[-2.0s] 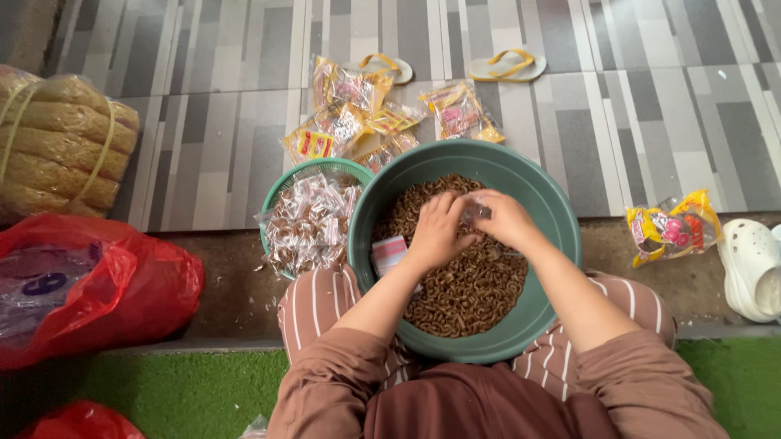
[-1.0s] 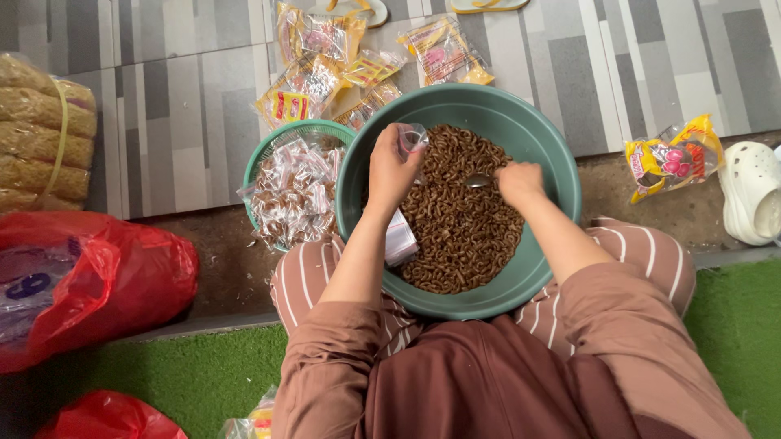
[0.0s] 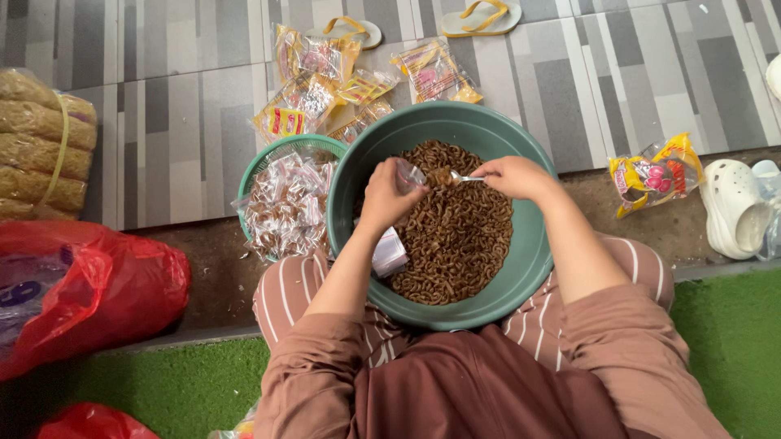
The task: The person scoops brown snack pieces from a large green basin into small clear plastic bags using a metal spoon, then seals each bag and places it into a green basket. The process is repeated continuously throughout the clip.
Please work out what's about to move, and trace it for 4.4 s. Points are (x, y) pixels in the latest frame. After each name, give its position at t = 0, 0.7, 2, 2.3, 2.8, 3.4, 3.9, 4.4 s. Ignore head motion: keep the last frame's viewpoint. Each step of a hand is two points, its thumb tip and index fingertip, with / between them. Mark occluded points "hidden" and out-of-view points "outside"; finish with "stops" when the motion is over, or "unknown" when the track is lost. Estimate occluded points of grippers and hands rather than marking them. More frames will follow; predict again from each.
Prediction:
metal spoon: (464, 178) (467, 148) (486, 176) (482, 176) (482, 182) (483, 181) (494, 165) (502, 165)
small clear zip bag: (410, 176) (425, 178) (424, 174) (437, 190) (441, 192) (444, 191) (433, 178) (403, 183)
left hand: (425, 191)/(403, 166) (440, 188)/(432, 171) (436, 186)/(426, 170) (444, 205)/(431, 187) (447, 209)/(435, 187) (448, 209)/(437, 184) (447, 185)/(438, 145) (378, 160)/(416, 128)
right hand: (487, 182)/(476, 178) (501, 156)/(492, 150) (513, 179)/(500, 173) (514, 180)/(498, 172) (514, 184)/(498, 177) (516, 183)/(499, 175) (528, 173)/(510, 162) (536, 171)/(520, 161)

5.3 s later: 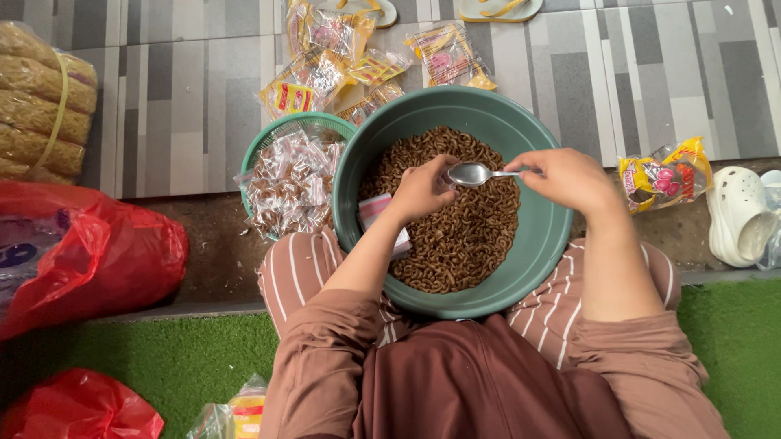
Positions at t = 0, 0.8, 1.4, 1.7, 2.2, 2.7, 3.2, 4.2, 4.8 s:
metal spoon: (491, 174) (491, 209) (503, 220) (503, 220) (503, 220) (498, 185) (482, 193) (484, 148) (514, 202)
small clear zip bag: (444, 178) (429, 149) (462, 150) (467, 155) (441, 145) (419, 136) (431, 133) (449, 162) (454, 157)
left hand: (453, 198)/(455, 164) (450, 164)/(428, 114) (441, 152)/(444, 127) (465, 179)/(464, 165) (425, 139)/(435, 142) (409, 131)/(409, 134) (418, 131)/(425, 137) (441, 158)/(448, 153) (441, 153)/(444, 152)
right hand: (524, 178)/(510, 166) (509, 211)/(511, 217) (480, 143)/(479, 141) (485, 144)/(482, 142) (473, 177)/(478, 164) (522, 190)/(514, 187) (508, 194)/(492, 190) (523, 157)/(505, 145) (531, 193)/(532, 198)

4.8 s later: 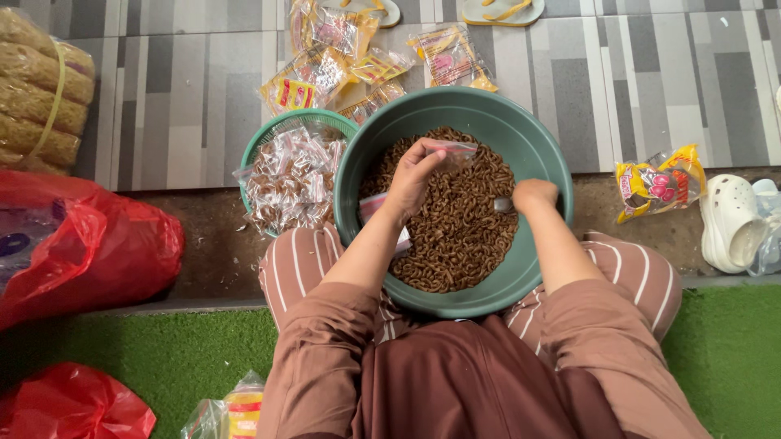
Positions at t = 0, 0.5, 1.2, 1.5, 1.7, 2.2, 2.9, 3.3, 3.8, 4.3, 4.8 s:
small clear zip bag: (453, 157) (455, 162) (455, 162) (457, 168) (455, 167) (408, 139) hidden hidden hidden hidden hidden
small clear zip bag: hidden hidden hidden hidden hidden hidden hidden (431, 199) (454, 192) (453, 168) (456, 165)
left hand: (440, 153)/(443, 152) (439, 149)/(447, 152) (446, 154)/(447, 153) (457, 162)/(458, 163) (448, 158)/(451, 159) (396, 125)/(393, 120) (354, 137)/(344, 126) (418, 190)/(412, 177) (459, 180)/(451, 184) (471, 180)/(468, 176) (475, 184)/(475, 178)
right hand: (525, 196)/(526, 201) (477, 149)/(470, 145) (470, 157)/(466, 135) (462, 165)/(460, 142) (464, 164)/(465, 137) (447, 168)/(453, 141) (409, 216)/(414, 216) (438, 184)/(434, 181) (454, 198)/(462, 181) (476, 170)/(478, 173) (474, 177)/(463, 158)

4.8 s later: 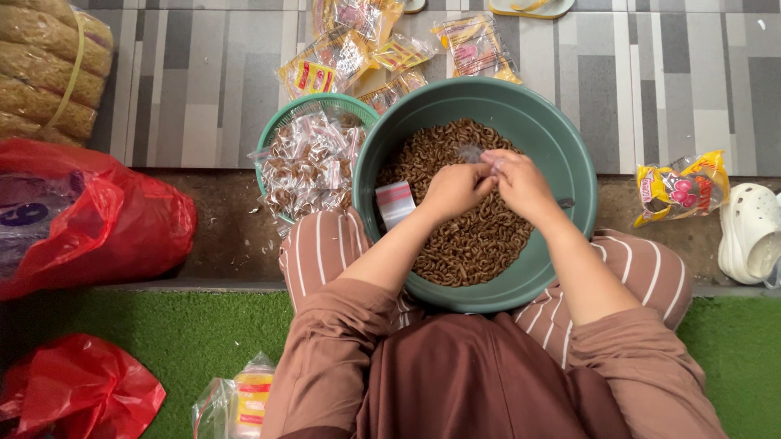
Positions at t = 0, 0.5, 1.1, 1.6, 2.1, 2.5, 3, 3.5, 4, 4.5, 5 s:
metal spoon: (545, 202) (545, 202) (491, 188) (468, 218) (494, 185) (499, 187) (521, 174) (517, 205) (525, 208) (540, 213) (540, 213)
small clear zip bag: (476, 160) (456, 154) (459, 149) (458, 149) (448, 166) (470, 190) (463, 169) (448, 167) (480, 162) (498, 169) (488, 161)
left hand: (495, 180)/(494, 173) (466, 166)/(451, 153) (468, 161)/(452, 148) (467, 161)/(451, 145) (450, 176)/(443, 158) (469, 206)/(462, 182) (477, 184)/(469, 162) (439, 146)/(473, 110) (490, 178)/(487, 123) (491, 173)/(502, 167) (479, 156)/(486, 162)
right hand: (492, 173)/(483, 153) (502, 179)/(510, 164) (509, 193)/(498, 188) (482, 225)/(467, 219) (519, 193)/(502, 186) (526, 187)/(507, 183) (549, 176)/(531, 172) (522, 206)/(522, 208) (488, 169)/(494, 151) (519, 150)/(516, 153) (508, 156)/(509, 151)

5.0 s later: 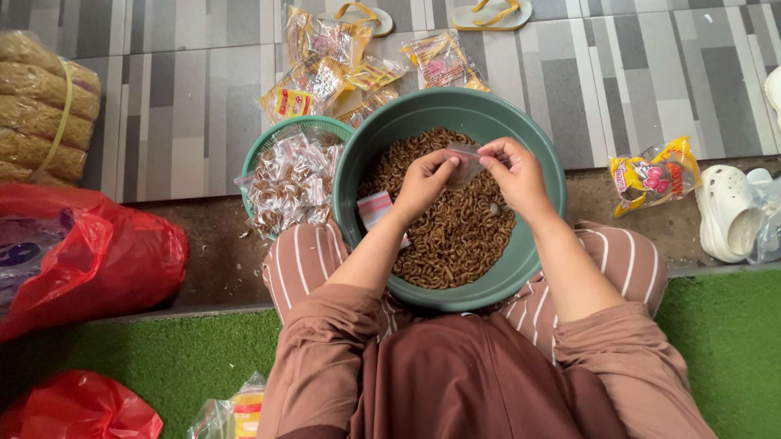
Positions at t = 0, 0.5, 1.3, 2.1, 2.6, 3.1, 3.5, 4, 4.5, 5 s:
small clear zip bag: (464, 165) (460, 168) (452, 175) (313, 144) hidden hidden hidden hidden hidden hidden
small clear zip bag: hidden hidden hidden hidden hidden hidden (416, 183) (472, 179) (447, 167) (449, 172)
left hand: (455, 160)/(462, 166) (453, 159)/(454, 160) (447, 165)/(447, 167) (314, 126)/(304, 112) (325, 118)/(309, 102) (343, 117)/(331, 103) (409, 156)/(396, 125) (455, 180)/(456, 186) (450, 170)/(443, 175) (456, 173)/(449, 173)
right hand: (482, 158)/(482, 154) (474, 167)/(474, 144) (461, 171)/(461, 147) (457, 180)/(459, 149) (418, 229)/(421, 223) (402, 217)/(410, 218) (429, 187)/(424, 183) (485, 165)/(475, 152) (450, 186)/(454, 170) (457, 174)/(460, 177)

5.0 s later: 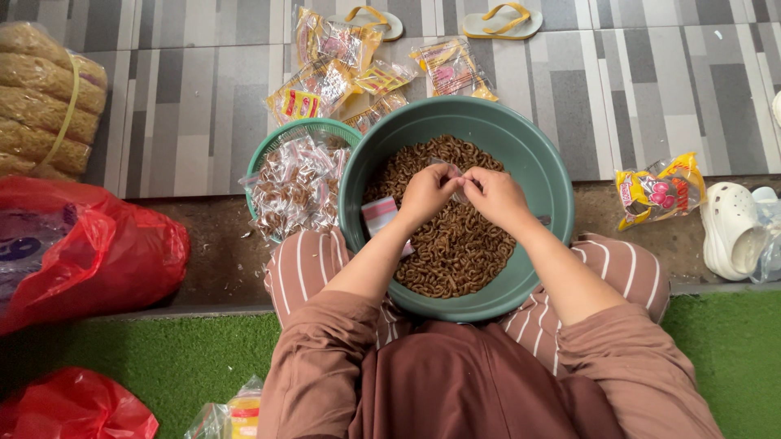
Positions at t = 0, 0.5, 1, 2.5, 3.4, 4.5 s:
metal spoon: (521, 219) (521, 219) hidden (498, 195) (438, 216) (466, 184)
small clear zip bag: (454, 180) (457, 172) (460, 180) (438, 160) (437, 159) (451, 188)
left hand: (461, 181)/(454, 181) (461, 183)/(452, 186) (467, 199)/(462, 194) (448, 173)/(429, 158) (446, 172)/(430, 152) (458, 203)/(450, 175)
right hand: (462, 183)/(465, 186) (475, 165)/(476, 170) (474, 187)/(458, 171) (511, 195)/(510, 196) (447, 219)/(437, 215) (492, 188)/(478, 181)

